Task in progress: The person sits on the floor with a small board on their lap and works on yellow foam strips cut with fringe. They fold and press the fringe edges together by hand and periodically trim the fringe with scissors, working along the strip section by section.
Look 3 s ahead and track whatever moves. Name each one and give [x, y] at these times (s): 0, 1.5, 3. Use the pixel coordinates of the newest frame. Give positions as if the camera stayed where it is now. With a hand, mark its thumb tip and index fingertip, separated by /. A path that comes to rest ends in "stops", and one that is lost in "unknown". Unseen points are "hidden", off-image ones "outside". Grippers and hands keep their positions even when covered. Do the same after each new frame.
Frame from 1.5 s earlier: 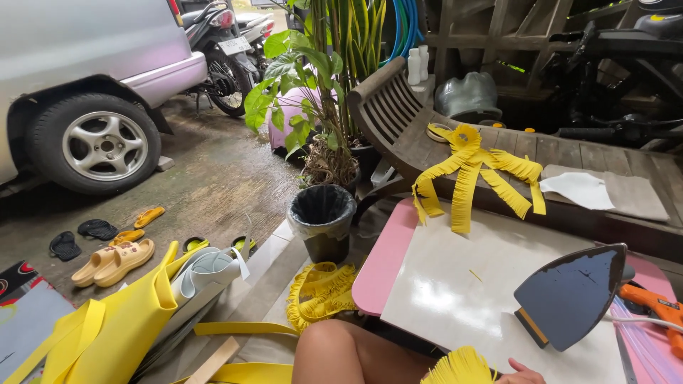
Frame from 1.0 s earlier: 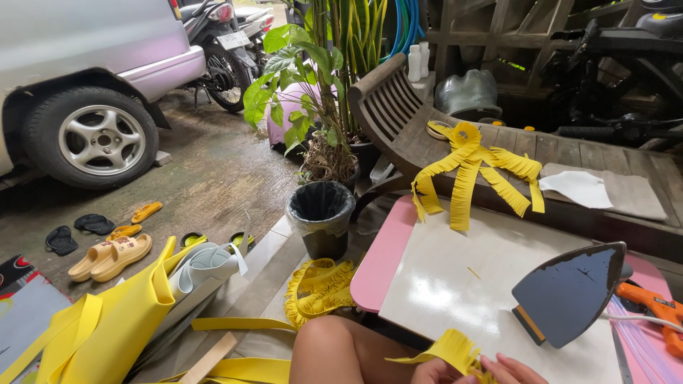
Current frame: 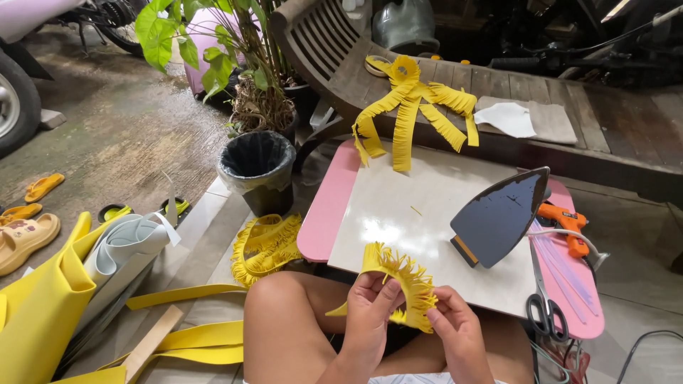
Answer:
left hand: [395, 286]/[393, 271] [392, 285]/[391, 273] [412, 304]/[405, 280]
right hand: [431, 316]/[428, 294] [452, 282]/[451, 257] [424, 300]/[418, 289]

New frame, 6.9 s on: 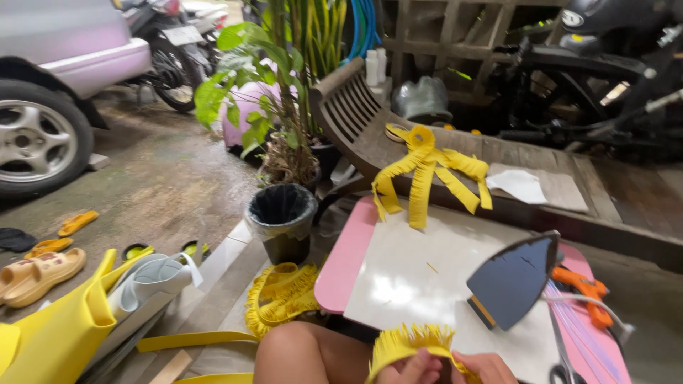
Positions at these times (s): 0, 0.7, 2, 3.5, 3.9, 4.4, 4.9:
yellow fringed foam strip: [414, 341] [426, 343] [410, 339] [432, 341] [431, 347] [409, 353] [409, 349]
left hand: [423, 349]/[420, 344] [430, 355]/[430, 349] [390, 329]/[397, 319] [427, 358]/[428, 352] [430, 364]/[429, 352] [427, 369]/[426, 360] [427, 367]/[424, 359]
right hand: [453, 363]/[458, 360] [449, 368]/[452, 357] [490, 343]/[444, 335] [449, 372]/[442, 362] [448, 376]/[436, 363] [442, 383]/[431, 378] outside/[436, 379]

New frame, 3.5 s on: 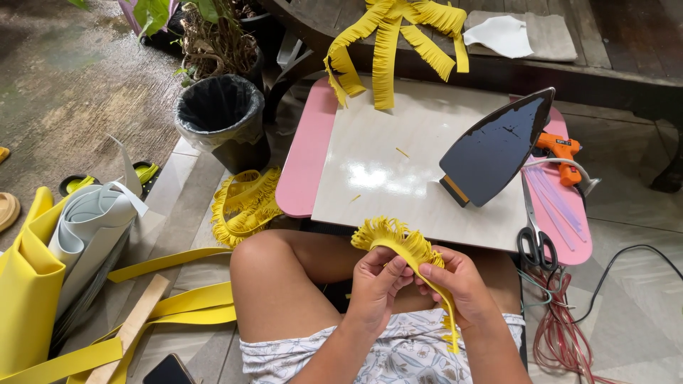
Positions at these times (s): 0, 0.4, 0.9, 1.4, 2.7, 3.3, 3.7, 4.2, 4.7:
yellow fringed foam strip: [406, 243] [406, 248] [382, 258] [382, 255] [375, 261] [388, 250] [384, 257] [373, 250] [394, 253]
left hand: [401, 261]/[402, 255] [404, 266]/[403, 254] [401, 272]/[400, 262] [401, 270]/[397, 263] [396, 270]/[393, 260] [412, 279]/[409, 258] [409, 278]/[404, 258] [392, 266]/[380, 240] [412, 282]/[417, 267]
right hand: [424, 270]/[417, 261] [423, 274]/[412, 262] [417, 282]/[406, 277] [412, 288]/[411, 277] [419, 290]/[408, 255] [423, 282]/[430, 239] [419, 280]/[426, 240] [415, 289]/[404, 279] [429, 280]/[416, 268]

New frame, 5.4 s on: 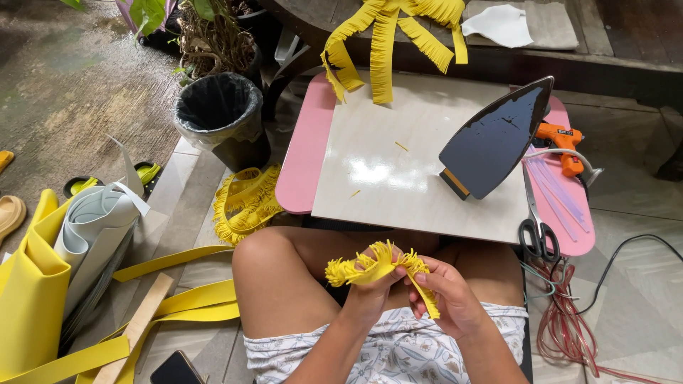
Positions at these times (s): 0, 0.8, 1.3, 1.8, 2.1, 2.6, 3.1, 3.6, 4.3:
yellow fringed foam strip: [382, 263] [405, 243] [406, 265] [405, 249] [403, 254] [393, 270] [384, 249] [392, 256] [372, 240]
left hand: [403, 271]/[395, 264] [380, 250]/[378, 221] [370, 264]/[364, 256] [422, 290]/[423, 260] [422, 288]/[424, 267] [416, 287]/[412, 276] [406, 280]/[399, 246] [408, 284]/[405, 262] [394, 258]/[390, 223]
right hand: [418, 276]/[407, 272] [498, 262]/[507, 257] [498, 266]/[520, 253] [448, 279]/[463, 242] [434, 280]/[439, 245] [424, 288]/[417, 257] [423, 290]/[418, 249] [421, 295]/[419, 255] [411, 264]/[418, 228]

